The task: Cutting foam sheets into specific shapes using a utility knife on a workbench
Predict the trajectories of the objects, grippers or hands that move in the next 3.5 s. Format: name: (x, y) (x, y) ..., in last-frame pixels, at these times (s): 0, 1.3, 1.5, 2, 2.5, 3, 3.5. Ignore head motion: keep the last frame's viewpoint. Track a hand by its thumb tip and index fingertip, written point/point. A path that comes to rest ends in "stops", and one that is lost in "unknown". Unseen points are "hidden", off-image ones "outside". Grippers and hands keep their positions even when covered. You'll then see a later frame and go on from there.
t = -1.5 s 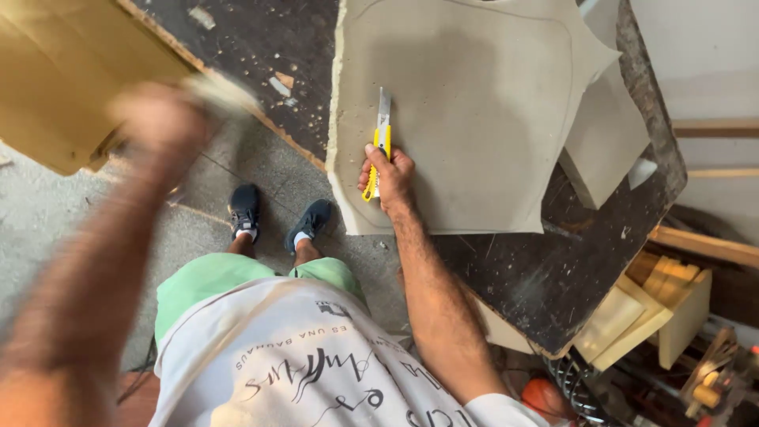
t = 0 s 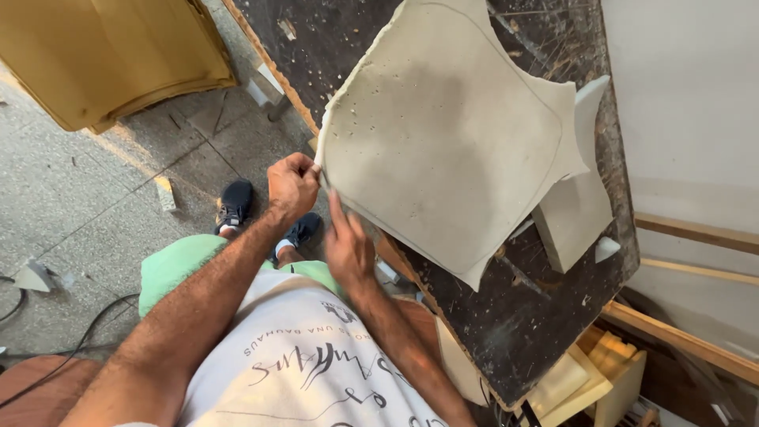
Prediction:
yellow utility knife: (326, 184) (311, 175) (330, 236) (470, 269) (416, 280) (489, 277) (555, 297)
large foam sheet with drawn outline: (439, 136) (433, 135) (432, 140) (435, 135) (461, 110) (390, 62) (376, 61)
thick foam offcut with curved edge: (578, 202) (578, 202) (578, 202) (578, 202) (578, 202) (578, 202) (568, 236)
small foam corner trimming: (317, 166) (304, 173) (265, 156) hidden hidden hidden hidden
left hand: (313, 166)/(316, 169) (299, 166)/(298, 172) (251, 150)/(255, 155) (328, 167)/(313, 160) (395, 55)/(376, 41) (353, 78)/(352, 77) (314, 131)/(302, 123)
right hand: (334, 229)/(332, 194) (319, 218)/(313, 179) (337, 264)/(330, 230) (460, 265)/(469, 273) (400, 282)/(406, 276) (488, 258)/(476, 259) (541, 264)/(538, 282)

